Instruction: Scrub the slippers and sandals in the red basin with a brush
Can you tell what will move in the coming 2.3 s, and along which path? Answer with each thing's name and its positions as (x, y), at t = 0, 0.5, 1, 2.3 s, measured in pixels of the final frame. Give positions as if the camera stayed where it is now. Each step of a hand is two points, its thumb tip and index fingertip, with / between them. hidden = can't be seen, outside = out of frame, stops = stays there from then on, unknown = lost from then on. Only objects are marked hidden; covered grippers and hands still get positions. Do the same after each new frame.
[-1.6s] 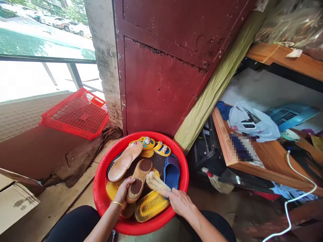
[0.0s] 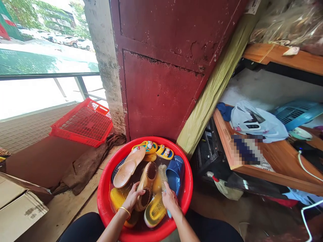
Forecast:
scrub brush with blue handle: (164, 182) (155, 173) (152, 186) (154, 172)
right hand: (165, 192)/(164, 183) (157, 187)/(154, 177) (154, 199)/(151, 188) (156, 182)/(153, 174)

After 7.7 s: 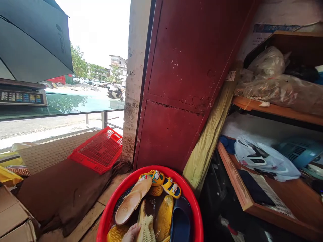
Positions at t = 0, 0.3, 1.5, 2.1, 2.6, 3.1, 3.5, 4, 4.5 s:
scrub brush with blue handle: hidden (159, 223) (193, 191) (186, 199) (181, 202) (155, 233) (165, 233) (169, 238) (169, 235)
tan sandal with brown tread: hidden (146, 227) (147, 185) (150, 197) stops
yellow slipper with green cartoon figure: (164, 216) (164, 216) (164, 216) (164, 216) (162, 219) (155, 233) (145, 241) outside outside

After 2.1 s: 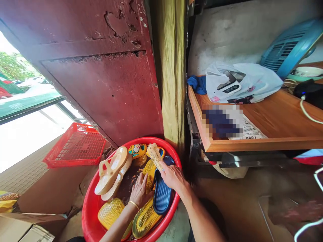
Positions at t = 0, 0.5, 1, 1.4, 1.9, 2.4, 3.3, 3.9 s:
scrub brush with blue handle: (157, 159) (153, 163) (130, 197) (141, 192) (144, 195) (145, 192) (140, 174) (151, 175)
yellow slipper with green cartoon figure: (148, 175) (138, 183) (126, 199) (116, 210) (135, 208) (136, 200) (123, 198) (130, 189)
left hand: (152, 192)/(148, 176) (138, 184)/(140, 179) (124, 208)/(128, 195) (116, 218)/(124, 198) (131, 213)/(130, 195) (133, 203)/(132, 194) (115, 199)/(129, 190) (123, 191)/(133, 183)
right hand: (163, 171)/(159, 161) (158, 173)/(155, 164) (143, 213)/(136, 201) (148, 208)/(144, 196) (142, 208)/(147, 193) (144, 207)/(148, 193) (147, 191)/(142, 179) (155, 187)/(149, 177)

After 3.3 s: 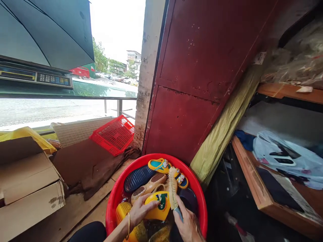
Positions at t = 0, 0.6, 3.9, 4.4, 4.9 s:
scrub brush with blue handle: (173, 192) (176, 200) (176, 199) (173, 194) (174, 199)
right hand: (177, 214)/(173, 198) (176, 216)/(173, 201) (178, 225)/(177, 208) (174, 213)/(173, 198) (175, 222)/(171, 207)

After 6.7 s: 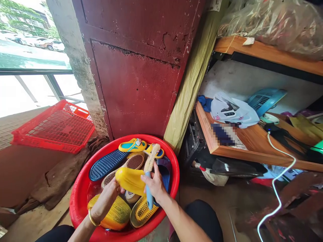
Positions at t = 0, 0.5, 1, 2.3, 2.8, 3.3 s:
scrub brush with blue handle: (149, 167) (122, 178) (139, 169) (130, 208) (135, 201) (138, 195)
yellow slipper with green cartoon figure: (131, 181) (127, 202) (129, 199) (117, 189) (120, 187) (127, 187)
right hand: (141, 178)/(150, 163) (141, 192)/(132, 179) (148, 190)/(140, 179) (135, 216)/(126, 209) unknown

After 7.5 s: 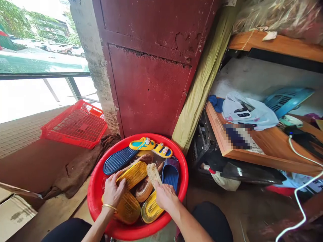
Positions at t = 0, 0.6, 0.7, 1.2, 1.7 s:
scrub brush with blue handle: (155, 178) (155, 170) (144, 173) (149, 168) (157, 167)
yellow slipper with green cartoon figure: (131, 176) (135, 178) (131, 180) (134, 184) hidden
left hand: (125, 178)/(124, 173) (134, 181)/(129, 175) (133, 180)/(132, 176) (129, 183)/(133, 184) unknown
right hand: (161, 194)/(157, 182) (158, 183)/(155, 173) (151, 193)/(147, 179) (153, 186)/(149, 174) (160, 186)/(156, 174)

